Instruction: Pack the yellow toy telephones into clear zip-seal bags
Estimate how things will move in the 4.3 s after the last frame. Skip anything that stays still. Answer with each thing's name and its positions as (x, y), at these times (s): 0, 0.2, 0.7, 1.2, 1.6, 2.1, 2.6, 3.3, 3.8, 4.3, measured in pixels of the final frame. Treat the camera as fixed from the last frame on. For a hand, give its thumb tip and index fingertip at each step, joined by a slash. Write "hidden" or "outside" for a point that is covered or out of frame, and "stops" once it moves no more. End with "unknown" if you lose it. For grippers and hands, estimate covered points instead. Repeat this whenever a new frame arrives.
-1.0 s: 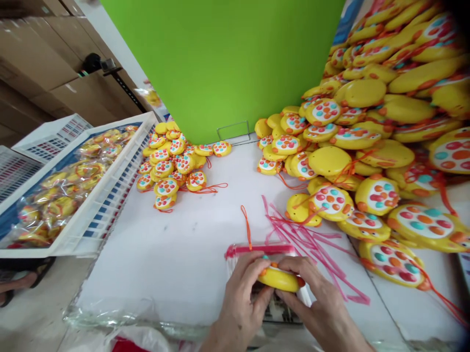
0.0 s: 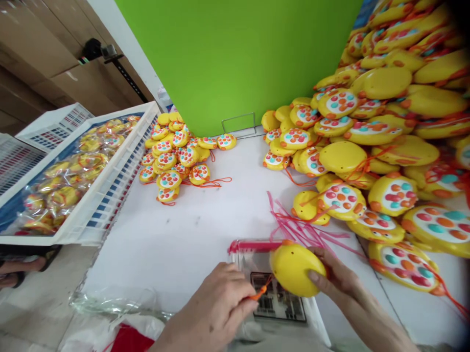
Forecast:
yellow toy telephone with orange cord: (297, 269) (288, 302) (289, 301) (291, 248) (273, 261) (277, 302) (275, 309) (274, 313) (278, 302) (279, 301)
clear plastic bag with pink seal: (273, 291) (273, 291) (273, 291) (274, 291) (265, 293) (269, 300) (264, 305) (265, 306) (271, 296) (272, 296)
left hand: (262, 302)/(267, 321) (288, 287)/(290, 299) (282, 264)/(278, 274) (274, 275)/(282, 264) (254, 280)/(263, 271) (250, 255)/(254, 265) (246, 258)/(253, 270) (251, 269)/(261, 276) (244, 263)/(251, 273) (247, 268)/(250, 272)

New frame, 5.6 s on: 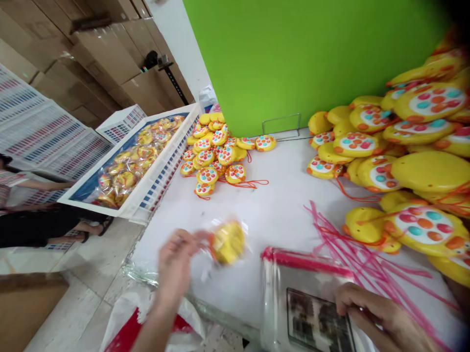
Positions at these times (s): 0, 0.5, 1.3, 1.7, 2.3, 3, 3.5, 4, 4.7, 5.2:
yellow toy telephone with orange cord: (207, 176) (208, 176) (292, 273) (333, 276) (329, 312) (347, 263) (337, 282) (327, 303) (333, 341) (327, 340)
clear plastic bag with pink seal: (308, 308) (308, 308) (308, 308) (308, 308) (308, 308) (314, 312) (316, 313) (322, 317) (323, 332) (320, 332)
left hand: (193, 238)/(183, 240) (203, 170)/(201, 172) (289, 244)/(293, 253) (269, 278)/(261, 289) (338, 285)/(322, 287) (314, 293)/(319, 287) (289, 281)/(296, 277) (295, 264)/(296, 273) (298, 274)/(306, 287) (301, 281)/(312, 294)

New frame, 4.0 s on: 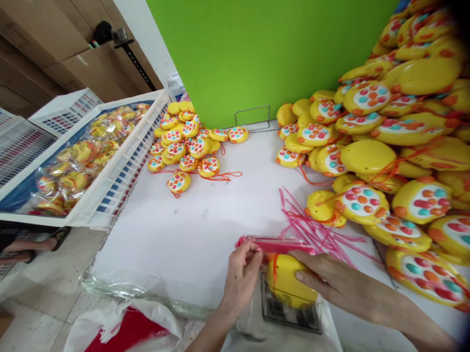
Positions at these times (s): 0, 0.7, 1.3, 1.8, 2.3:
yellow toy telephone with orange cord: (291, 280) (294, 313) (290, 313) (293, 299) (290, 296)
clear plastic bag with pink seal: (286, 293) (287, 307) (285, 307) (286, 293) (286, 292)
left hand: (264, 250)/(265, 259) (266, 259)/(274, 269) (269, 265)/(278, 275) (254, 256)/(260, 264) (257, 260)/(261, 266)
right hand: (297, 275)/(284, 262) (281, 265)/(276, 267) (272, 268)/(268, 267) unknown

